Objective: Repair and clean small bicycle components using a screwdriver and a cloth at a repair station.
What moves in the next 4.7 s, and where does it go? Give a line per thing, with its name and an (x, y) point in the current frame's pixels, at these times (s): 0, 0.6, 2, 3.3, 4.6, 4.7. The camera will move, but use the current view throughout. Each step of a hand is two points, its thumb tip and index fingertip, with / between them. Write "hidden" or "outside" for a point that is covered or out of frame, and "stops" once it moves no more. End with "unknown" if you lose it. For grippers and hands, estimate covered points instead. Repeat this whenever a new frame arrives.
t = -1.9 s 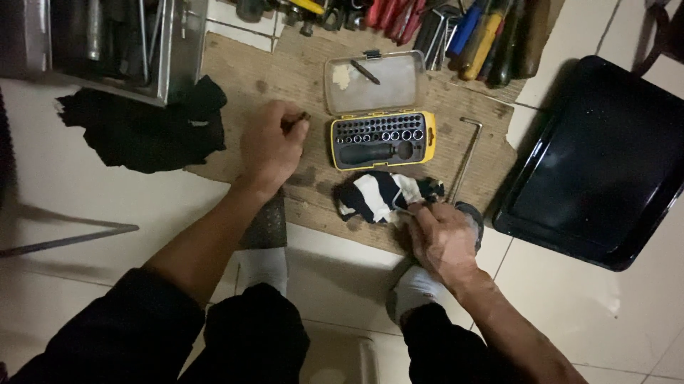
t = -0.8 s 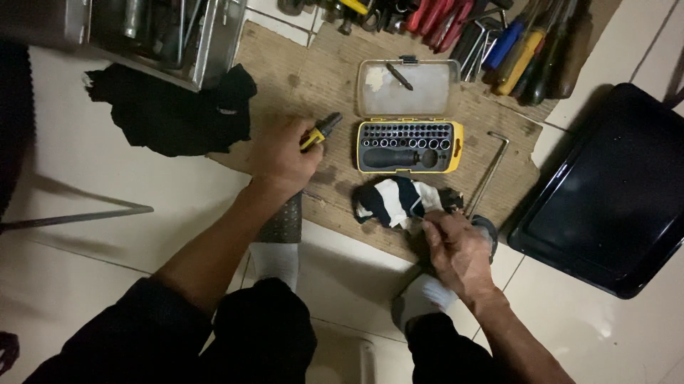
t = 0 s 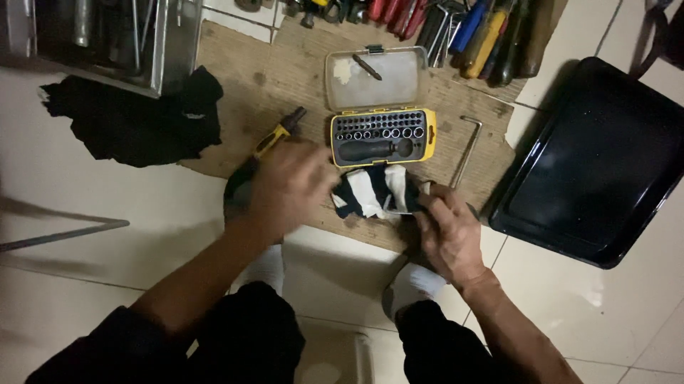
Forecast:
black and white striped cloth: (376, 192) (378, 196) (412, 233) (395, 177) (394, 196) (393, 197)
small silver hex key: (398, 212) (371, 222) stops
left hand: (335, 175)/(333, 154) (367, 200)/(366, 190) (361, 197)/(346, 185) (364, 169)/(361, 109) stops
right hand: (417, 211)/(419, 201) (395, 223)/(434, 174) (414, 197)/(408, 206) (407, 178)/(407, 165) (412, 161)/(405, 144) (405, 164)/(396, 144)

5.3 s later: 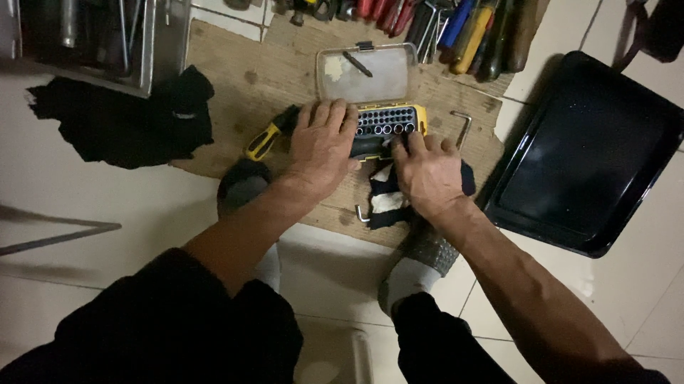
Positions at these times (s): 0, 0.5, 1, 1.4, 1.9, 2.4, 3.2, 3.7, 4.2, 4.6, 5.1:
black and white striped cloth: (388, 194) (391, 188) (383, 186) (385, 201) (362, 181) (383, 189) (338, 181) (366, 213) (338, 201) (337, 223) (359, 229)
left hand: (357, 164)/(355, 109) (357, 164)/(353, 111) (355, 164)/(355, 110) (355, 166)/(355, 112) (354, 161)/(354, 108) (356, 153)/(356, 106) (331, 152)/(353, 108) (351, 172)/(354, 108) (333, 161)/(354, 110) (333, 170)/(349, 113) (285, 161)/(265, 127)
right hand: (401, 153)/(396, 143) (404, 149)/(396, 167) (416, 172)/(420, 156) (392, 169)/(388, 164) (379, 159)/(374, 148) (385, 168)/(389, 165) (348, 163)/(345, 157) (360, 185)/(357, 175) (352, 192)/(339, 154) (355, 235)/(343, 226) (375, 222)/(376, 209)

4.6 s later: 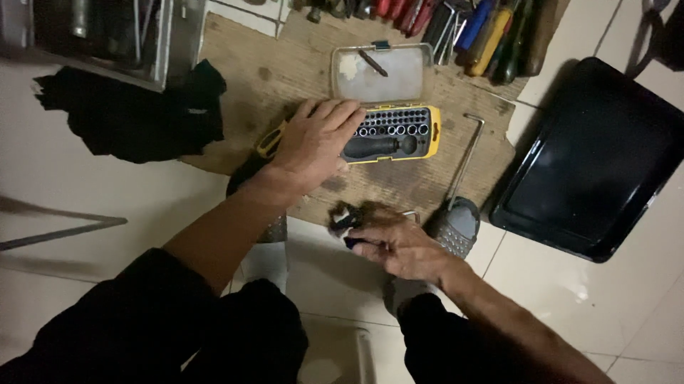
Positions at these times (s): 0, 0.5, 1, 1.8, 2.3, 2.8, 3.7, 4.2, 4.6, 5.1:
yellow and black screwdriver handle: (270, 140) (288, 129) (290, 135) (382, 173) (385, 174) (387, 175) (384, 152) (383, 147) (383, 147) (391, 145)
black and white striped cloth: (348, 224) (368, 231) stops
left hand: (343, 170)/(362, 113) (297, 159)/(278, 125) (294, 156)/(280, 137) (365, 184)/(362, 156) (364, 187)/(363, 154) (366, 185)/(365, 158) (369, 160)/(354, 142) (358, 156)/(351, 141) (357, 152)/(350, 140) (353, 146)/(332, 130)
right hand: (367, 237)/(355, 227) (386, 224)/(387, 210) (395, 202)/(398, 198) (424, 182)/(418, 170) (422, 186)/(423, 169) (424, 185)/(424, 171) (414, 148)/(415, 142) (405, 152)/(409, 143) (409, 150)/(410, 148) (440, 158)/(444, 149)

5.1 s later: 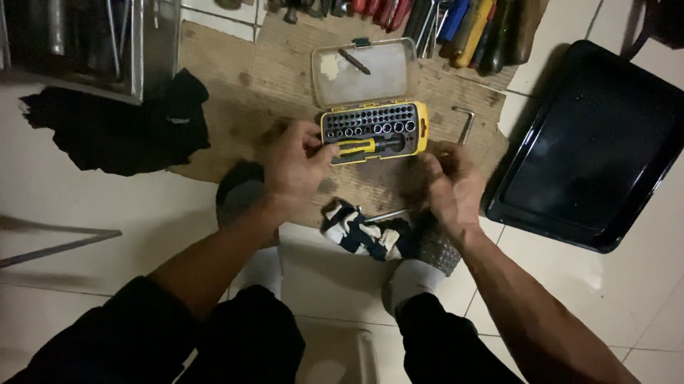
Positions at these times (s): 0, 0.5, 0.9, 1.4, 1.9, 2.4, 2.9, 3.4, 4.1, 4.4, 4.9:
black and white striped cloth: (360, 231) (360, 231) (360, 231) (360, 231) (360, 231) (360, 231) (357, 229) (365, 247) stops
small silver hex key: (381, 217) (381, 217) (373, 210) (393, 190) (399, 203) stops
long dark screwdriver bit: (354, 61) (354, 61) (354, 61) (354, 61) (359, 65) (376, 85) (401, 114) (416, 139) (472, 228) outside hidden
left hand: (338, 146)/(316, 131) (335, 125)/(325, 115) (334, 127)/(323, 118) (324, 88)/(323, 71) (348, 71)/(351, 59) (370, 92)/(371, 92) (395, 116)/(402, 113) (409, 145)/(412, 142) (485, 211)/(481, 220) outside unknown
right hand: (426, 153)/(431, 144) (401, 196)/(405, 184) (391, 208)/(396, 209) (418, 217)/(418, 196) (416, 217)/(417, 214) (420, 203)/(426, 202) (372, 238)/(376, 217) (426, 183)/(424, 167) (489, 236)/(481, 219) outside unknown

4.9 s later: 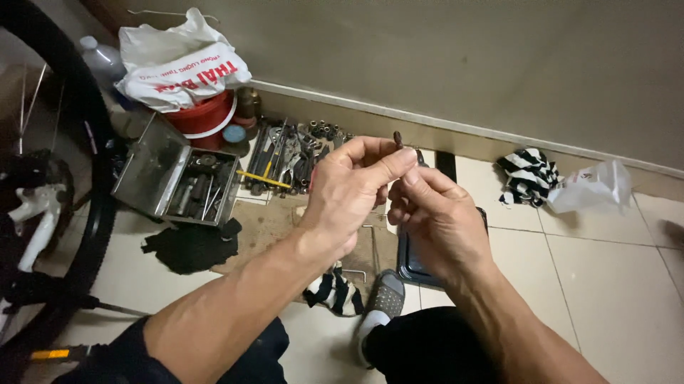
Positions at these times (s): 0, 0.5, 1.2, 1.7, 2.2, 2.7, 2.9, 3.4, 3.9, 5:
left hand: (412, 154)/(401, 152) (430, 161)/(416, 152) (435, 155)/(429, 147) (425, 157)/(428, 148) (394, 140)/(394, 138) (390, 135)/(393, 135) (394, 143)/(395, 141) (406, 152)/(408, 143) (401, 154)/(409, 144) (399, 154)/(398, 137)
right hand: (405, 173)/(396, 180) (405, 175)/(397, 175) (398, 163)/(400, 161) (398, 171)/(402, 163) (416, 174)/(398, 157) (405, 181)/(400, 157) (407, 174)/(401, 159) (403, 177)/(400, 166) (399, 180)/(402, 168) (404, 179)/(400, 173)

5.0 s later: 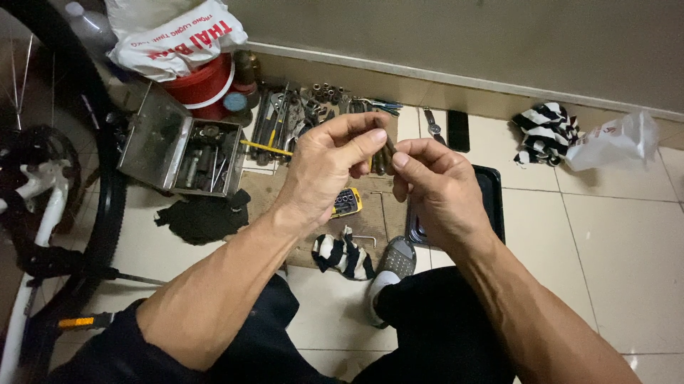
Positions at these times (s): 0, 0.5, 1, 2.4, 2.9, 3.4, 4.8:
long dark screwdriver bit: (387, 139) (386, 138) (386, 138) (389, 140) (390, 139) (391, 140) (405, 188)
left hand: (387, 132)/(386, 119) (391, 135)/(387, 119) (391, 138)/(386, 127) (392, 140)/(393, 129) (399, 146)/(397, 134) (399, 152)/(394, 141) (414, 197)/(411, 191)
right hand: (395, 158)/(392, 154) (392, 157)/(387, 154) (386, 160)/(380, 160) (386, 167)/(387, 164) (388, 163)/(389, 163) (391, 161)/(384, 166) (407, 179)/(408, 179)

